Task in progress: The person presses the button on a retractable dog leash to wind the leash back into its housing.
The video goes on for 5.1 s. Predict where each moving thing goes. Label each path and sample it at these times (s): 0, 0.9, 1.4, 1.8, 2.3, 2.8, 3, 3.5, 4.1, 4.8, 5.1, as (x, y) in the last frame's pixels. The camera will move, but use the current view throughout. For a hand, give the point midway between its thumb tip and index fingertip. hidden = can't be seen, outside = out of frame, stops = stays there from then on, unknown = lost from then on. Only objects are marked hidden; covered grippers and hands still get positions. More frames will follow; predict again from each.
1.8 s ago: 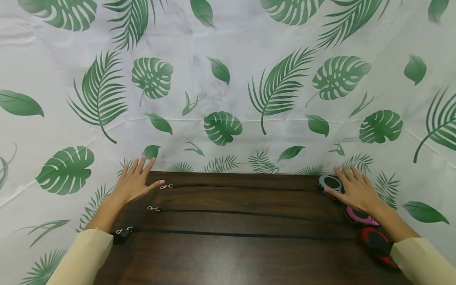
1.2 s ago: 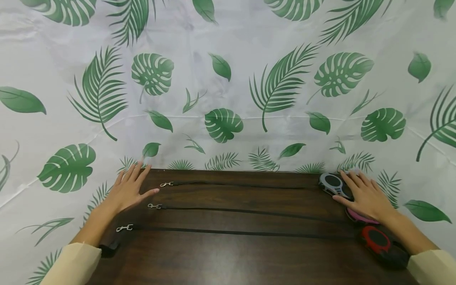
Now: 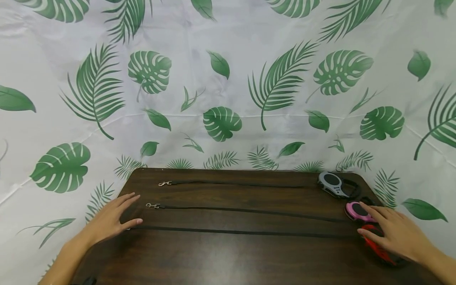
red retractable dog leash: (377, 246) (377, 246) (377, 246) (377, 241) (377, 241) (377, 240) (377, 240) (377, 239) (377, 238) (378, 237) (380, 234)
left hand: (144, 209) (141, 225) (141, 227) (139, 226) (139, 226) (141, 224) (140, 224) (138, 226) (139, 227) (138, 222) (138, 219)
right hand: (360, 216) (379, 240) (381, 246) (380, 250) (380, 249) (381, 247) (381, 247) (382, 247) (382, 245) (383, 238) (385, 233)

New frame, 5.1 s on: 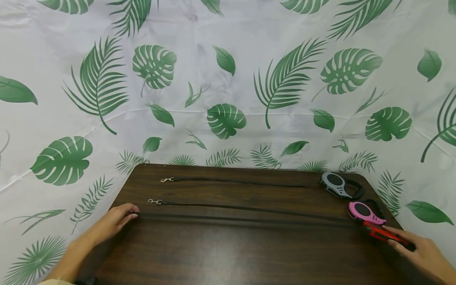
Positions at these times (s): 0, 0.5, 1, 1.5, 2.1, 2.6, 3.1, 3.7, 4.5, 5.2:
red retractable dog leash: (385, 235) (384, 229) (388, 226) (393, 224) (392, 219) (390, 213) (389, 209) (388, 208) (377, 204) (366, 201)
left hand: (140, 214) (142, 207) (144, 205) (144, 206) (140, 199) (140, 196) (139, 194) (138, 193) (142, 191) (149, 188)
right hand: (388, 234) (389, 222) (393, 216) (399, 210) (399, 205) (398, 202) (399, 199) unknown

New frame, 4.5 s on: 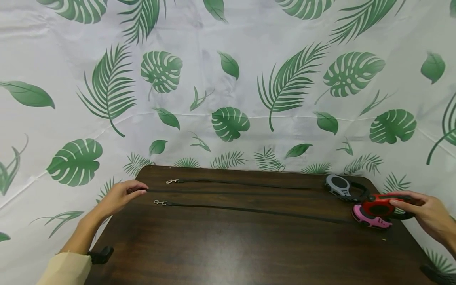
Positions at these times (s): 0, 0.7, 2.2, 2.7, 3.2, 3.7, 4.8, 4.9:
red retractable dog leash: (382, 207) (371, 204) (348, 202) (343, 201) (333, 201) (325, 202) (309, 203) (308, 203)
left hand: (149, 191) (156, 188) (166, 187) (168, 186) (170, 186) (176, 187) (184, 191) (184, 191)
right hand: (388, 198) (376, 196) (354, 195) (349, 195) (340, 194) (331, 195) (315, 196) (314, 195)

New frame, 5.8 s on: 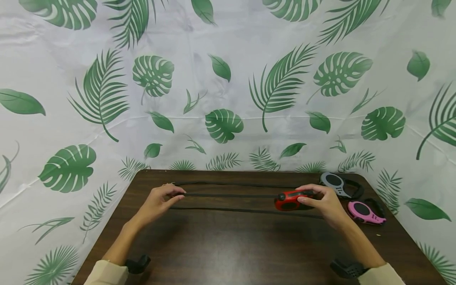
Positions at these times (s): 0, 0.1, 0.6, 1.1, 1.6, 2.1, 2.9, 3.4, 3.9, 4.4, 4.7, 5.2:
red retractable dog leash: (292, 201) (291, 201) (286, 203) (282, 203) (277, 205) (273, 206) (269, 208) (266, 209) (263, 210) (260, 211) (258, 211) (254, 212)
left hand: (187, 196) (188, 196) (192, 197) (196, 199) (200, 201) (204, 201) (214, 204) (220, 206) (227, 206) (232, 207) (235, 209) (238, 210)
right hand: (300, 194) (298, 194) (294, 196) (288, 196) (284, 197) (279, 199) (276, 201) (273, 202) (269, 203) (265, 203) (264, 204) (260, 205)

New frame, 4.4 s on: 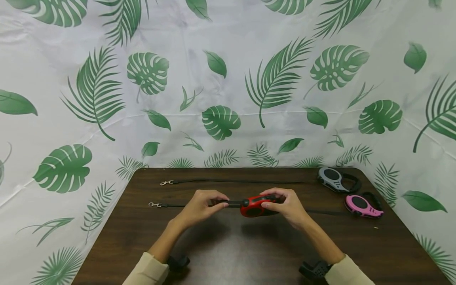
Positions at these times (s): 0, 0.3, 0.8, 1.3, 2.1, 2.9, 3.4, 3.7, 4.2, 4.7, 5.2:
red retractable dog leash: (258, 207) (256, 207) (253, 208) (252, 208) (252, 210) (251, 222) (250, 227) (250, 229) (250, 231) stops
left hand: (230, 204) (233, 205) (237, 207) (239, 207) (243, 210) (243, 218) (242, 222) (243, 225) (243, 228) (238, 224) (218, 214)
right hand: (264, 199) (262, 200) (258, 200) (258, 201) (257, 202) (255, 211) (255, 218) (255, 219) (255, 221) (259, 219) (279, 214)

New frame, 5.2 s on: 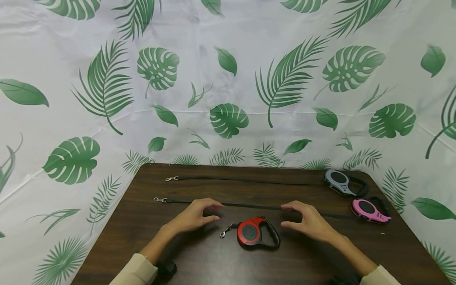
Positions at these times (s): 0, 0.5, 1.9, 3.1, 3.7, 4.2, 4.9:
left hand: (223, 213) (206, 205) (176, 199) (174, 200) (172, 201) (169, 202) (168, 200)
right hand: (284, 215) (302, 214) (358, 212) (376, 218) (377, 218) (377, 215) (377, 207)

